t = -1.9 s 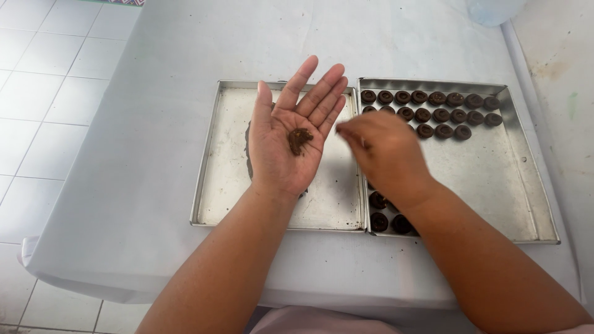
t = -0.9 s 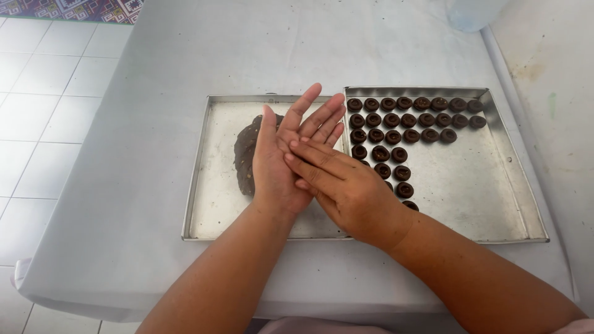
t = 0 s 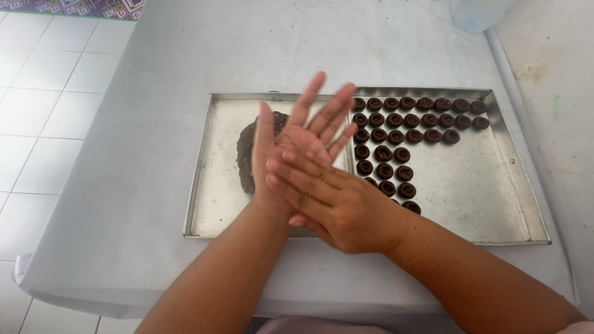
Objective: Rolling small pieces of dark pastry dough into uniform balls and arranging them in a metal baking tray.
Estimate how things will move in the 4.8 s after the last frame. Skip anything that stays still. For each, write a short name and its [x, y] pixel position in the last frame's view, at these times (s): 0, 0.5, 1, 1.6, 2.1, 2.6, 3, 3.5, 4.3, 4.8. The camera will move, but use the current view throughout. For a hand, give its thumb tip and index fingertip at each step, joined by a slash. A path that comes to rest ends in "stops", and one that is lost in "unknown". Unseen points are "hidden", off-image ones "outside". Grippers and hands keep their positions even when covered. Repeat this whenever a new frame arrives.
left hand: [259, 102]/[321, 76] [270, 103]/[336, 80] [252, 100]/[316, 73] [262, 102]/[321, 77] [278, 104]/[341, 86] [253, 102]/[315, 77] [252, 103]/[315, 78] [244, 100]/[300, 72] [246, 102]/[302, 74] [262, 104]/[318, 80]
right hand: [287, 220]/[273, 181] [298, 200]/[286, 155] [308, 182]/[305, 139] [293, 225]/[274, 185] [300, 196]/[288, 155] [306, 188]/[304, 144] [306, 187]/[303, 145] [301, 220]/[288, 174] [301, 221]/[287, 178] [289, 236]/[270, 194]

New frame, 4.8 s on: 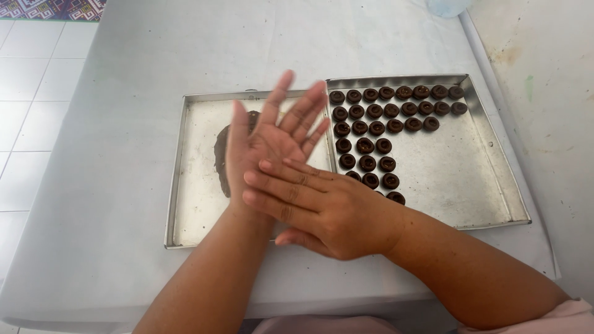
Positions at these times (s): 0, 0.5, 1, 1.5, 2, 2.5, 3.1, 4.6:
left hand: [235, 103]/[292, 74] [246, 104]/[309, 78] [231, 101]/[294, 71] [211, 101]/[267, 64] [229, 102]/[286, 73] [245, 103]/[311, 79] [211, 97]/[274, 61] [229, 101]/[289, 71]
right hand: [274, 237]/[250, 196] [273, 212]/[260, 168] [288, 188]/[279, 141] [284, 217]/[271, 169] [276, 232]/[256, 189] [274, 213]/[261, 166] [290, 196]/[277, 156] [297, 180]/[287, 136]

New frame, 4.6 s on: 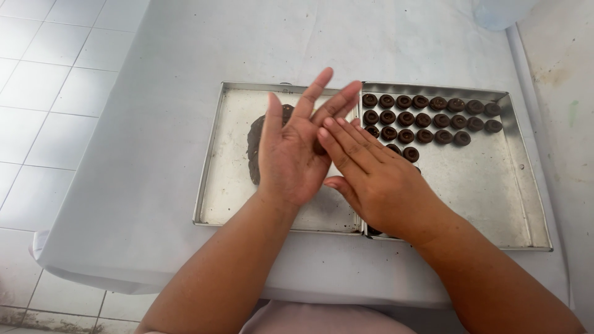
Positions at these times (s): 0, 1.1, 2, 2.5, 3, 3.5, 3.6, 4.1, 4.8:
small dark dough piece: [319, 147] hidden [317, 154] [318, 156] [324, 158] stops
left hand: [272, 94]/[332, 71] [284, 96]/[345, 79] [291, 94]/[341, 76] [290, 95]/[339, 77] [301, 98]/[348, 81] [302, 98]/[349, 83] stops
right hand: [326, 178]/[323, 135] [310, 201]/[302, 152] [358, 164]/[331, 150] [350, 165]/[320, 155] [350, 163]/[323, 158] [358, 161]/[330, 162] [354, 162]/[329, 162] [367, 156]/[333, 156] [358, 159]/[327, 160]

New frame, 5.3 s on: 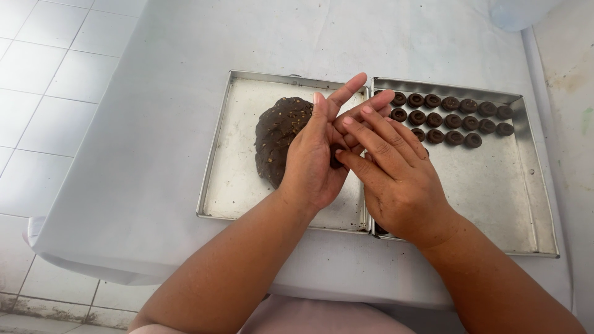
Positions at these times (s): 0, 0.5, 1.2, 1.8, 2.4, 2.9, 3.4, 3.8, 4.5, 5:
small dark dough piece: [336, 156] [339, 156] [339, 156] [338, 156] [333, 156] [344, 167] [340, 166] [341, 160] [325, 151] [330, 154]
left hand: [318, 92]/[367, 79] [318, 92]/[366, 80] [319, 94]/[368, 78] [308, 89]/[365, 68] [294, 89]/[355, 59] [313, 93]/[384, 68] [316, 91]/[378, 74] [307, 91]/[372, 77] [276, 87]/[343, 57] [280, 92]/[343, 59]
right hand: [365, 156]/[337, 148] [375, 156]/[343, 157] [370, 157]/[343, 153] [390, 142]/[371, 138] [376, 156]/[349, 145] [386, 152]/[355, 149] [374, 160]/[340, 154] [344, 168]/[330, 166] [368, 158]/[340, 141] [357, 162]/[351, 137]

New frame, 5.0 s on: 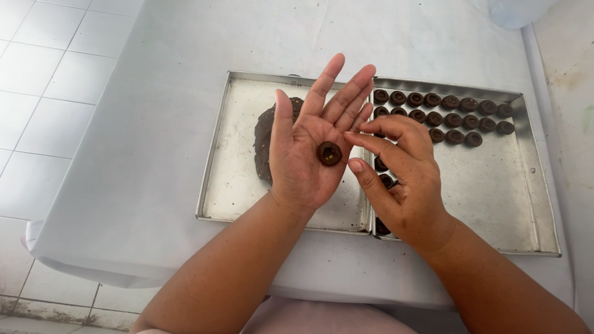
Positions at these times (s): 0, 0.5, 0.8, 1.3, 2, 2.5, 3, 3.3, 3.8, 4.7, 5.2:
small dark dough piece: [329, 153] [349, 161] [348, 165] [342, 165] [338, 160] [337, 161] [336, 161] [327, 155] [339, 165] [342, 166] [419, 142]
left hand: [278, 91]/[341, 58] [295, 97]/[356, 64] [316, 97]/[380, 81] [312, 94]/[379, 72] [310, 98]/[369, 69] [310, 98]/[369, 68] [307, 97]/[366, 65] [290, 90]/[348, 54] [293, 97]/[374, 65] [302, 96]/[371, 68] [306, 94]/[372, 71]
right hand: [355, 162]/[350, 136] [358, 162]/[353, 149] [362, 158]/[352, 142] [383, 150]/[351, 139] [370, 169]/[341, 156] [379, 160]/[346, 155] [385, 162]/[354, 155] [381, 161]/[346, 145] [346, 177]/[353, 141] [362, 167]/[346, 144] [351, 182]/[333, 172]

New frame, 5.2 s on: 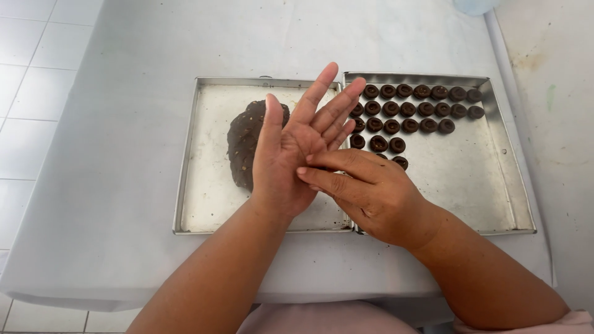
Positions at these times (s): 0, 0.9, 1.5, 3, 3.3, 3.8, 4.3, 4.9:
small dark dough piece: [388, 135] [476, 98] [462, 126] stops
left hand: [269, 96]/[336, 66] [260, 90]/[314, 63] [252, 88]/[305, 62] [215, 82]/[262, 46] [218, 82]/[264, 46] [220, 82]/[267, 47] stops
right hand: [325, 181]/[305, 173] [480, 103]/[476, 88] [469, 123]/[465, 121] [331, 168]/[293, 160] [333, 167]/[293, 159] [342, 152]/[297, 144] [321, 161]/[304, 161] [325, 149]/[300, 142]

